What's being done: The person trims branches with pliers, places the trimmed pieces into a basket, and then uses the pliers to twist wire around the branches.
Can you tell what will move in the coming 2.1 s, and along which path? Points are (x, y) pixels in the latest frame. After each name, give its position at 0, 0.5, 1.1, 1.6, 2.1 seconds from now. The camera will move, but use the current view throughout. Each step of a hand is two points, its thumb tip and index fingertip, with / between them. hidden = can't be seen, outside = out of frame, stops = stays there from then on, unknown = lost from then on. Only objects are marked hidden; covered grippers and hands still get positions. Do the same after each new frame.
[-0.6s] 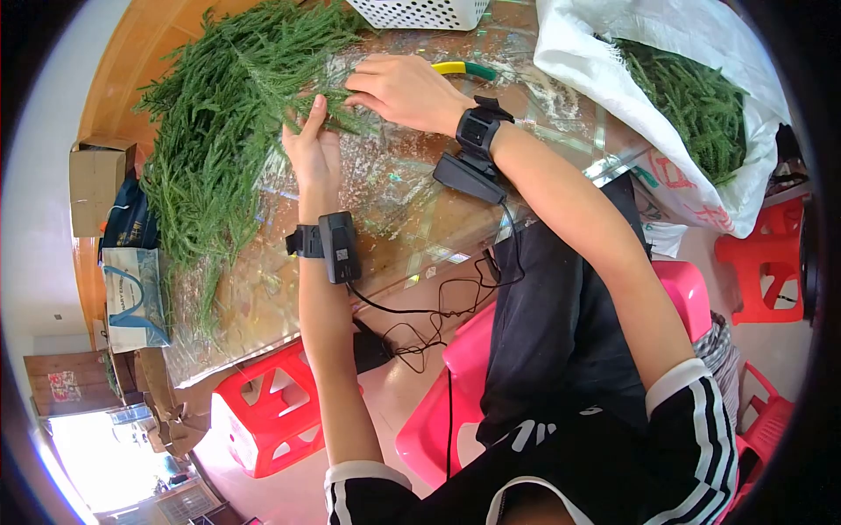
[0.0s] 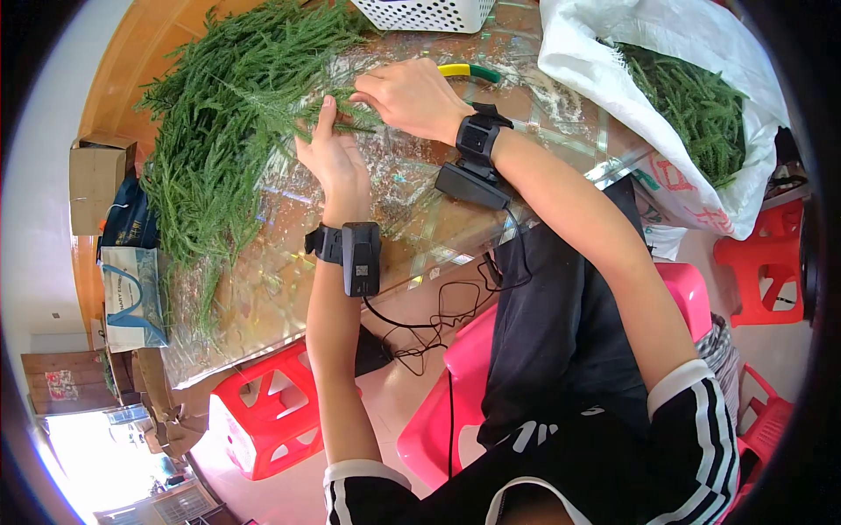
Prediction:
green conifer sprig: (294, 113) (292, 117) (297, 116) (298, 107) (296, 84)
left hand: (330, 99)/(306, 101) (333, 104)/(327, 108) (336, 104)/(339, 102) (324, 103)/(324, 105) (267, 118)/(295, 90)

